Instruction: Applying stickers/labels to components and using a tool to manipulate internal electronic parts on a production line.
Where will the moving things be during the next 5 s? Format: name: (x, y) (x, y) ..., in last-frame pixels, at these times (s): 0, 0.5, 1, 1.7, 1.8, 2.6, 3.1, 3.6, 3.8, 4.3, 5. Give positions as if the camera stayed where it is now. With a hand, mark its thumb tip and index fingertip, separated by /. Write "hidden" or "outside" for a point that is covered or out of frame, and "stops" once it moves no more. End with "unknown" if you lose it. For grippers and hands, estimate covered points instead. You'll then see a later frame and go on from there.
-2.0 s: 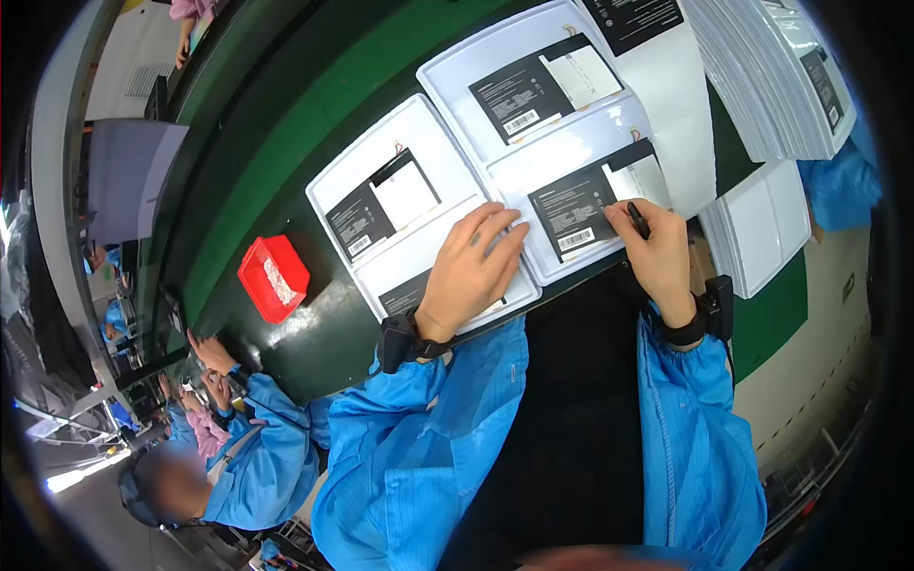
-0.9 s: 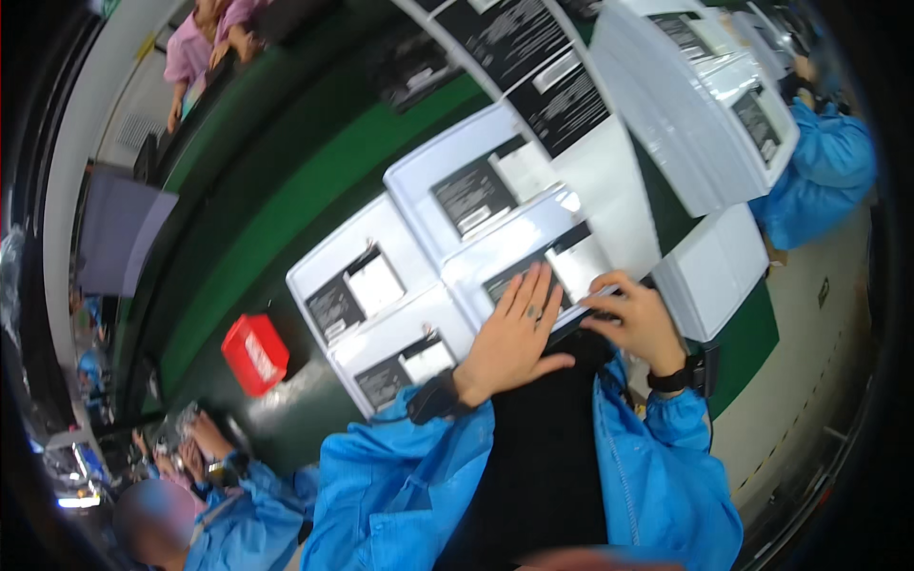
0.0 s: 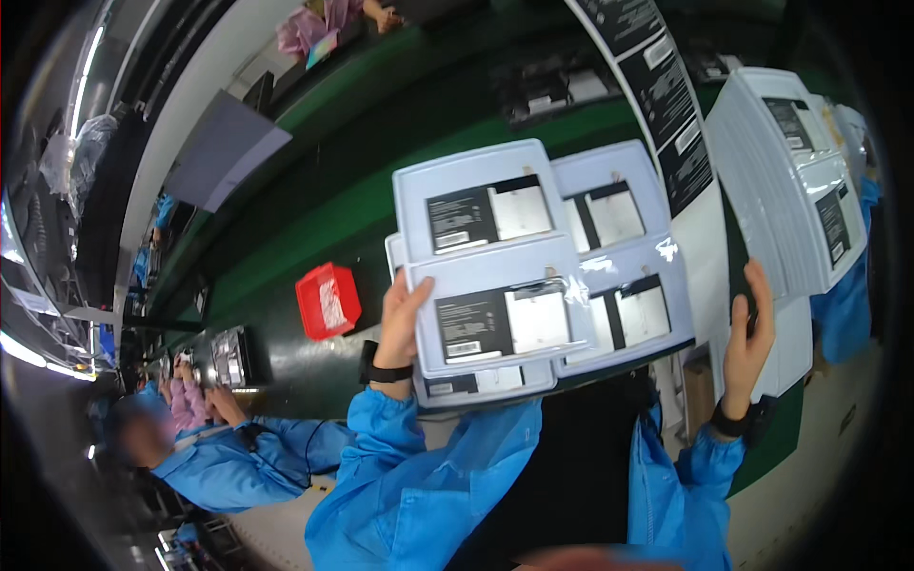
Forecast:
black tweezers: hidden hidden (711, 367) (726, 363) (724, 362) (775, 397) (673, 338) (623, 221) (619, 219) (616, 218) (752, 263)
white tray with two batteries: (490, 257) (463, 307) stops
long strip of black labels: (671, 121) (664, 139) (655, 174) (631, 160) (628, 162) (658, 169) (698, 167) (698, 167) (698, 167) (698, 167) (687, 169)
black barcode label: hidden hidden (685, 292) (686, 355) (685, 352) (682, 278) (600, 295) (564, 235) (565, 235) (560, 234) (559, 230)
left hand: (432, 284)/(433, 265) (404, 334)/(389, 325) (643, 317)/(650, 270) (685, 310)/(689, 298) (684, 309)/(687, 299) (693, 293)/(690, 285) (584, 302)/(582, 308) (513, 246)/(510, 225) (509, 247)/(515, 230) (519, 260)/(539, 239) (695, 276)/(688, 237)
right hand: (735, 302)/(740, 277) (706, 286)/(709, 267) (690, 368)/(695, 367) (709, 348)/(719, 335) (708, 347)/(718, 335) (763, 374)/(767, 373) (641, 320)/(652, 299) (596, 228)/(600, 228) (590, 225)/(594, 226) (590, 225)/(599, 223) (732, 251)/(738, 233)

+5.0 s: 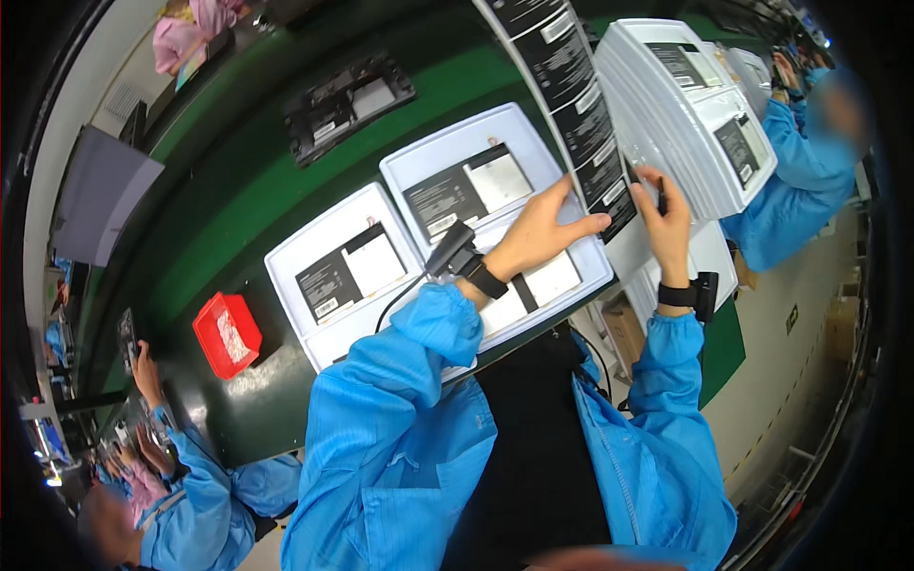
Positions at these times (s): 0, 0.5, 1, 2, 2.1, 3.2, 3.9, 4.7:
black tweezers: (661, 197) (662, 241) (669, 253) (533, 353) (531, 356) (549, 273) (609, 249) (594, 266)
long strip of black labels: (578, 114) (552, 112) (525, 60) (579, 60) stops
black barcode label: (444, 203) (444, 203) (444, 203) (444, 203) (444, 203) (444, 203) (454, 200) (417, 206)
black barcode label: (614, 210) (607, 259) (615, 264) (499, 371) (498, 373) (501, 294) (498, 294) (454, 311)
left hand: (603, 218)/(587, 182) (568, 186)/(597, 192) (565, 188)/(586, 190) (496, 363)/(497, 356) (494, 367)/(494, 360) (455, 325)/(472, 302) (458, 285)/(437, 279) (398, 272)/(391, 262)
right hand: (637, 188)/(640, 171) (629, 235)/(630, 226) (642, 251)/(651, 247) (532, 358)/(525, 340) (529, 360)/(521, 343) (528, 283)/(534, 281) (597, 242)/(604, 230) (576, 263)/(581, 251)

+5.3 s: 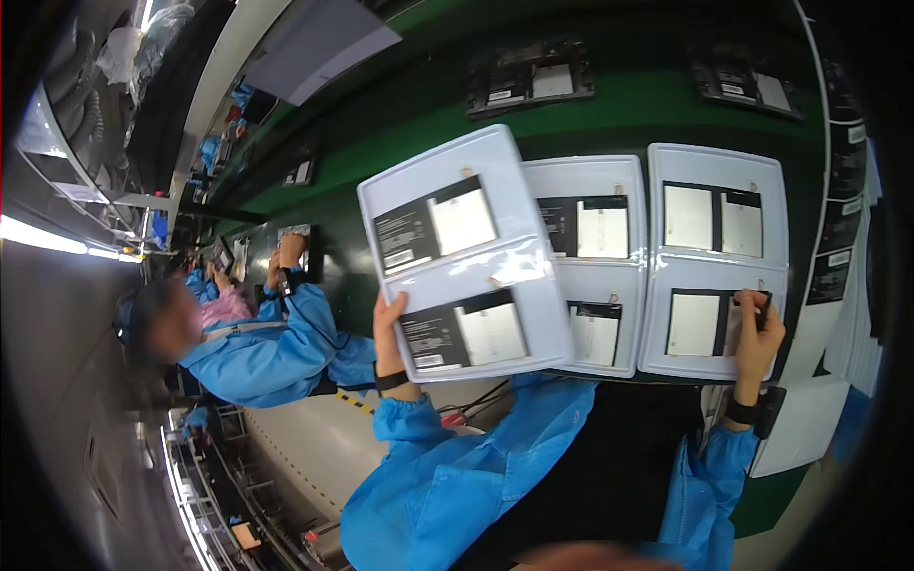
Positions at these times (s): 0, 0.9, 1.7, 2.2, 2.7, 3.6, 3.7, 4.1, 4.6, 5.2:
black tweezers: (757, 307) (750, 309) (619, 358) (583, 381) (604, 327) hidden hidden hidden hidden hidden
white tray with two batteries: (460, 264) (556, 258) (542, 260) (537, 261) (519, 220) (788, 355) (837, 379) hidden hidden hidden
black barcode label: (406, 236) (515, 221) (506, 226) (491, 224) (467, 203) (750, 351) (817, 360) hidden hidden hidden
black barcode label: (433, 338) (508, 323) (501, 319) (486, 319) (500, 286) (751, 484) (774, 502) hidden hidden hidden
left hand: (404, 299)/(403, 277) (494, 273)/(482, 261) (473, 271)/(464, 270) (464, 278)/(467, 277) (469, 265)/(466, 241) (547, 234)/(575, 209) (553, 238)/(576, 220) (554, 238)/(570, 231) (528, 252)/(540, 243) (531, 138)/(543, 131)
right hand: (744, 293)/(741, 292) (737, 296)/(735, 298) (605, 364)/(609, 349) (570, 390)/(577, 378) (585, 336)/(594, 294) (778, 490)/(799, 438) (788, 512)/(809, 470) unknown

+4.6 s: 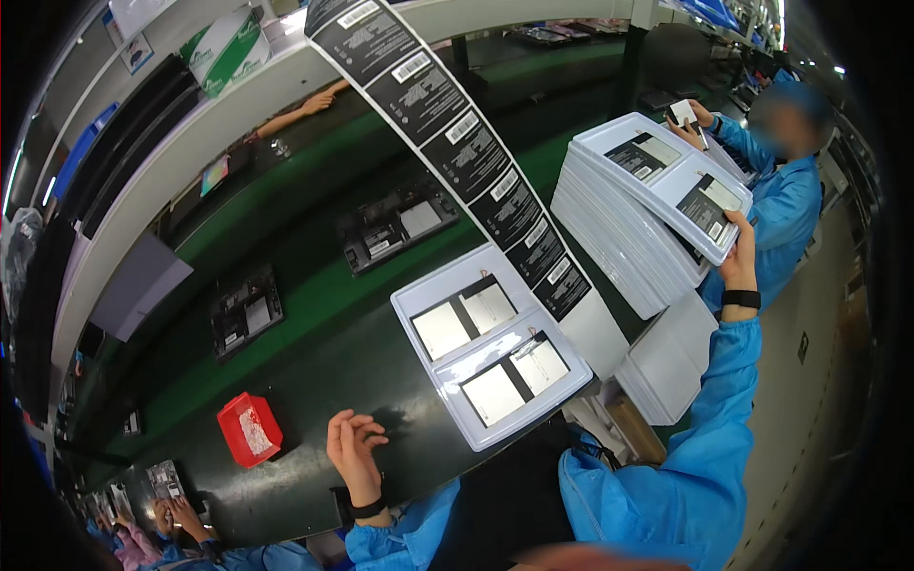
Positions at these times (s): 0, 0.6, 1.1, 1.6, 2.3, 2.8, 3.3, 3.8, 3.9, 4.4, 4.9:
black tweezers: hidden (793, 261) (665, 301) (527, 329) (507, 341) (427, 403) (466, 387) (499, 379) (490, 385) (437, 402) (421, 409)
white tray with two batteries: (668, 180) (644, 201) (644, 201) (644, 201) (644, 201) (644, 201) (644, 201) (644, 201) (644, 201) hidden hidden
open tablet chassis with battery: (247, 308) (247, 308) (242, 318) (254, 309) (342, 230) (367, 241) (352, 265) (402, 438) (401, 446) stops
open tablet chassis with battery: (397, 224) (397, 224) (397, 224) (397, 224) (397, 224) (388, 269) (373, 289) (388, 397) (412, 385) stops
left hand: (343, 422)/(350, 412) (304, 334)/(313, 324) (241, 316)/(217, 333) (238, 334)/(230, 351) (301, 249)/(297, 249) (330, 260)/(309, 275) (316, 284)/(296, 277) (363, 468)/(343, 450) (364, 474)/(347, 465) (395, 411)/(390, 404) (385, 416)/(382, 408)
right hand: (726, 209)/(718, 206) (772, 238)/(767, 220) (497, 335)/(498, 340) (502, 326)/(503, 333) (484, 337)/(484, 340) (433, 400)/(420, 390) (482, 384)/(466, 378) (496, 361)/(474, 367) (489, 369)/(470, 381) (419, 408)/(416, 396) (404, 417)/(404, 404)

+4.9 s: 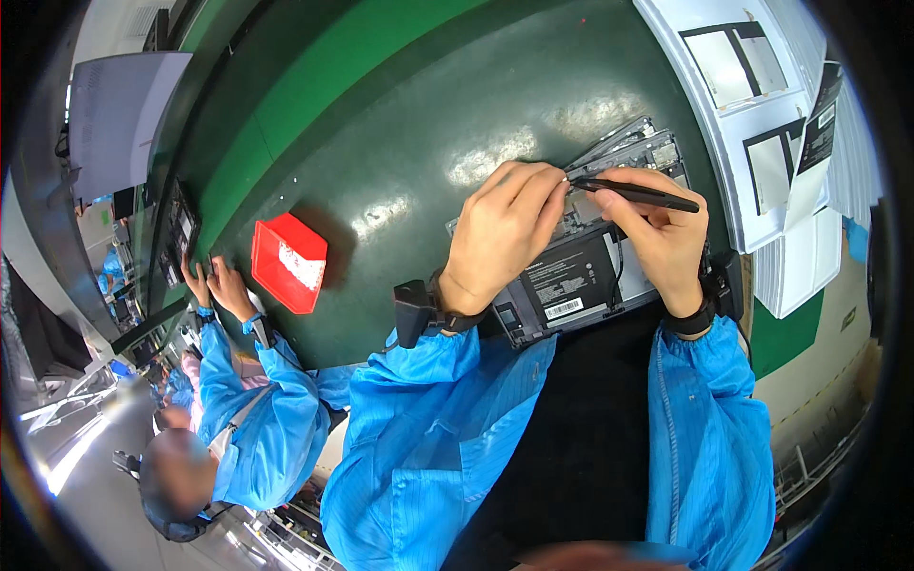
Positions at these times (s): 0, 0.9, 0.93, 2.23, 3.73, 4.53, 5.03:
black tweezers: (637, 193) (633, 193) (633, 193) (655, 180) stops
small red bin with white scraps: (288, 263) (288, 263) (288, 263) (289, 256) (333, 207) stops
left hand: (559, 188)/(560, 173) (558, 191)/(561, 177) (558, 191)/(561, 177) (282, 272)/(277, 268) (565, 192)/(560, 178) (560, 181)/(546, 170) (558, 181)/(548, 170)
right hand: (603, 201)/(604, 174) (594, 196)/(596, 177) (595, 196)/(596, 177) (633, 185)/(631, 162) (615, 177)/(614, 161) stops

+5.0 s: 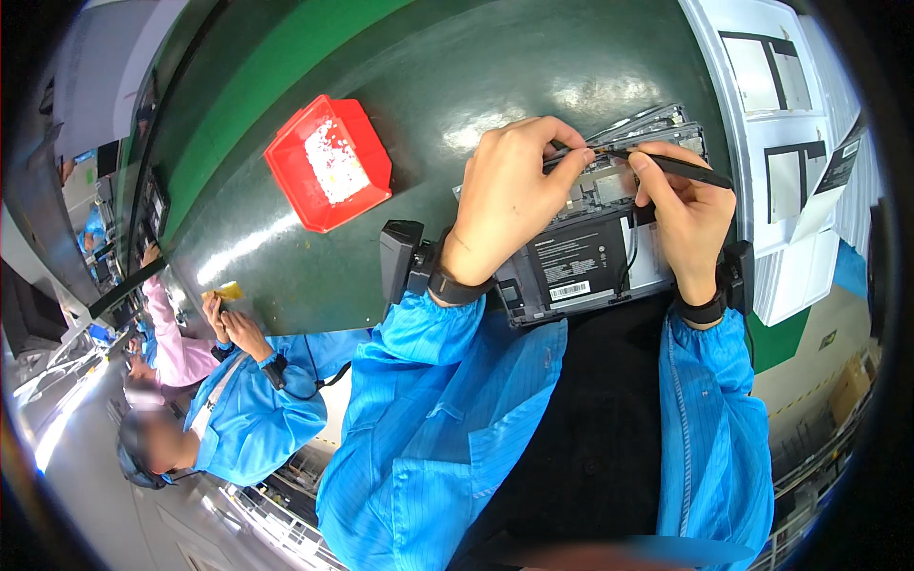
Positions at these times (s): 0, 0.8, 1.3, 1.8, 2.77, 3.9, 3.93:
black tweezers: (674, 166) (655, 175) (675, 173) (731, 197) (793, 243) (661, 161) (659, 161)
open tablet chassis with battery: (586, 228) (586, 228) (586, 228) (590, 223) outside outside outside
left hand: (577, 157)/(566, 144) (568, 194)/(588, 163) (537, 201)/(544, 170) (498, 264)/(472, 228) outside (580, 154)/(577, 136) (582, 153)/(580, 137)
right hand: (635, 164)/(636, 145) (620, 174)/(623, 153) (646, 172)/(650, 151) (711, 198)/(712, 177) (775, 238)/(781, 214) (628, 160)/(627, 138) (629, 160)/(628, 139)

